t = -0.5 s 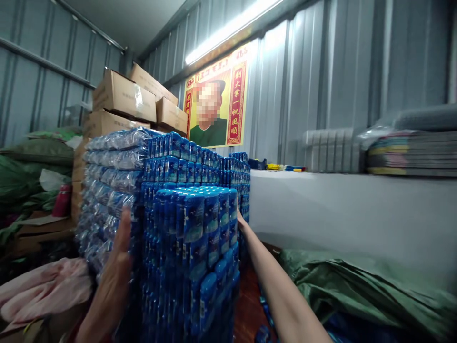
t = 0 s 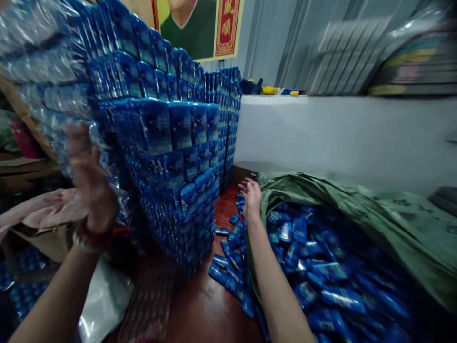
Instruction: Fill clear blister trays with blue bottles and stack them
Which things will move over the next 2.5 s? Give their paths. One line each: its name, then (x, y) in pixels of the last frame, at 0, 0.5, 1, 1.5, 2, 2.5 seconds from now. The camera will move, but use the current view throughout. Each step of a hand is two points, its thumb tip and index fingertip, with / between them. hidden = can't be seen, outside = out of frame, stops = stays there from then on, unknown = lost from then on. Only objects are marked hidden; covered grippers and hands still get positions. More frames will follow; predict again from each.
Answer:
right hand: (246, 181)/(239, 177) (216, 232)/(217, 228) (231, 296)/(226, 280) (222, 214)/(224, 208) (229, 158)/(210, 155) (221, 157)/(205, 160)

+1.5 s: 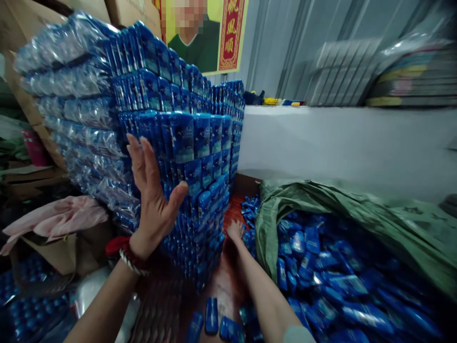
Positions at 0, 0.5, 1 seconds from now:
blister tray filled with blue bottles: (186, 136) (194, 138) (197, 134)
tall stack of filled bottle trays: (193, 210) (201, 206) (207, 204)
left hand: (191, 185)/(152, 141) (200, 156)/(162, 117) (209, 165)/(168, 130)
right hand: (230, 224)/(231, 218) (241, 168)/(221, 164) (234, 167)/(216, 169)

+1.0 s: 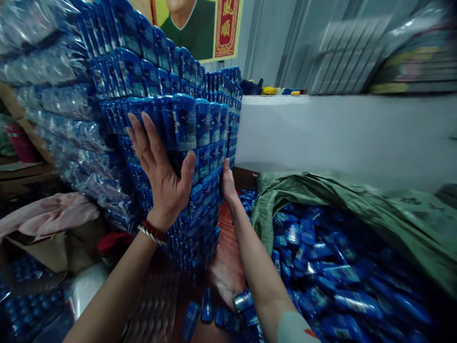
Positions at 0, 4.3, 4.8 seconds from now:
blister tray filled with blue bottles: (182, 122) (186, 126) (176, 131)
tall stack of filled bottle trays: (194, 200) (187, 200) (184, 200)
right hand: (227, 159)/(209, 162) (222, 222)/(218, 222) (224, 223)/(212, 225)

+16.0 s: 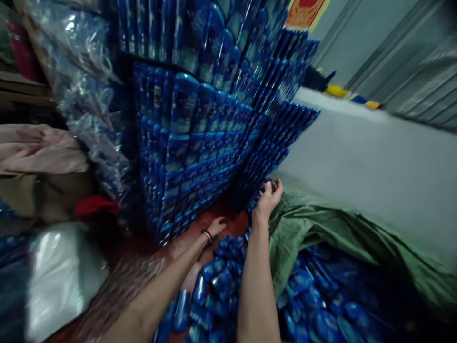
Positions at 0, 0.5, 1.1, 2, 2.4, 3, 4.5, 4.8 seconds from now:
clear blister tray: (121, 291) (121, 291) (121, 291) outside outside outside outside outside
left hand: (231, 222)/(232, 217) outside outside/(190, 305) unknown
right hand: (269, 183)/(275, 176) outside outside unknown

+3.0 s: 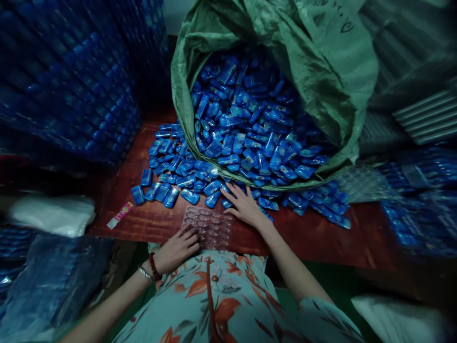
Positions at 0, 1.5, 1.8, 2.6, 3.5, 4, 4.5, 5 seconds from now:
small blue bottle: hidden (184, 204) (198, 208) (196, 206) (199, 210) stops
small blue bottle: hidden hidden hidden (223, 188) (217, 204) (214, 212) stops
small blue bottle: hidden hidden hidden hidden hidden hidden (177, 205) (197, 219)
small blue bottle: hidden hidden hidden hidden hidden (213, 197) (228, 220) (216, 221)
left hand: (195, 250)/(200, 250) (189, 206)/(187, 199) (199, 211)/(203, 205) (198, 208)/(202, 206) (199, 214)/(208, 209) (199, 193)/(205, 190) (174, 211)/(181, 199) (188, 226)/(198, 215)
right hand: (225, 208)/(221, 189) (215, 188)/(207, 186) (220, 194)/(214, 187) (218, 192)/(217, 185) (217, 213)/(211, 209) (221, 199)/(215, 188) (236, 221)/(228, 211) (224, 224)/(214, 220)

